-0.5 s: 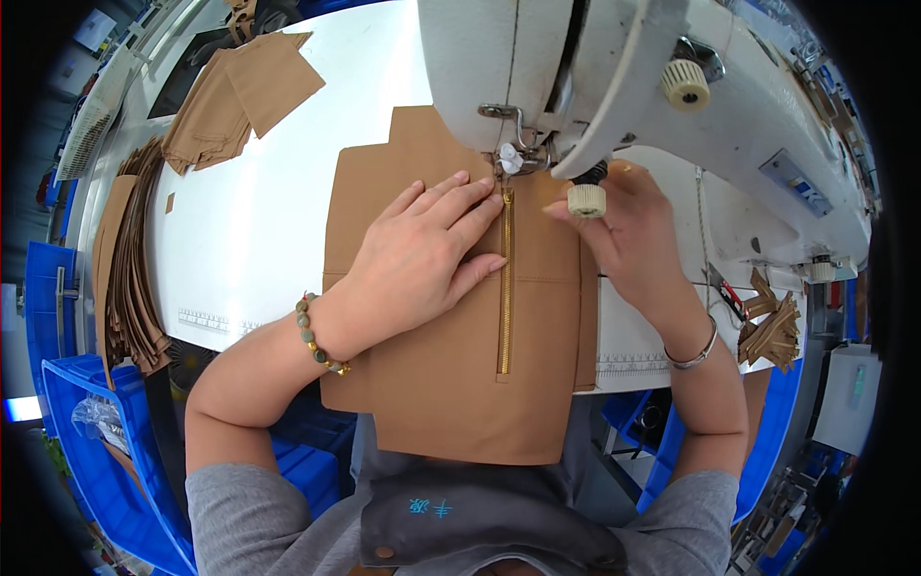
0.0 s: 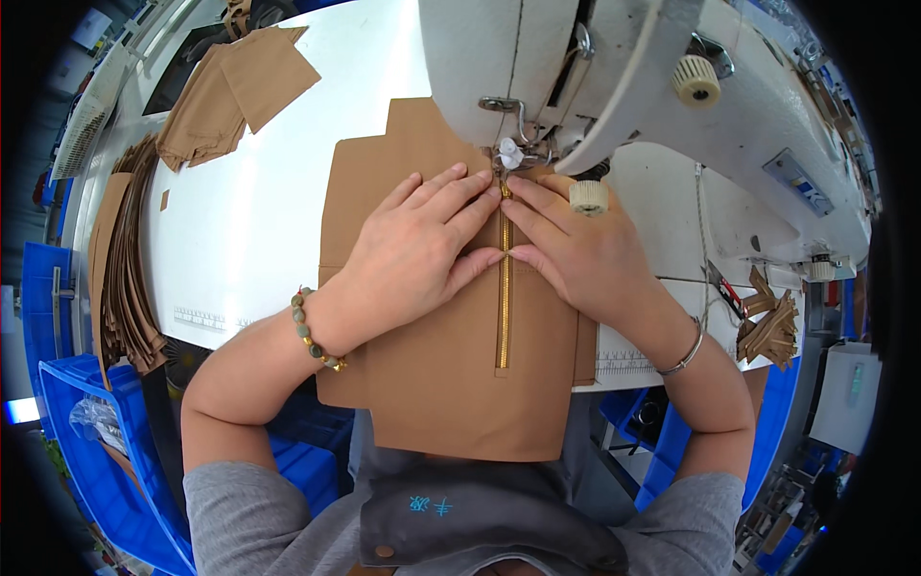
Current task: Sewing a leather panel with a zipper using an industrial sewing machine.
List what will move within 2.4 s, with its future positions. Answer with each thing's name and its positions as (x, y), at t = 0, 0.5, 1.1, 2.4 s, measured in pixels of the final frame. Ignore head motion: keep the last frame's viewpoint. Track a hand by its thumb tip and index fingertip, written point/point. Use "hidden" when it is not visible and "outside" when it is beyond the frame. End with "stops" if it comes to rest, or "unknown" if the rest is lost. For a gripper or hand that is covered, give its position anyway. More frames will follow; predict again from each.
brown leather panel with gold zipper: (459, 289) (459, 291) (460, 291) (458, 267)
left hand: (491, 255)/(493, 189) (491, 256)/(491, 192) (491, 283)/(490, 203) (491, 257)/(488, 179)

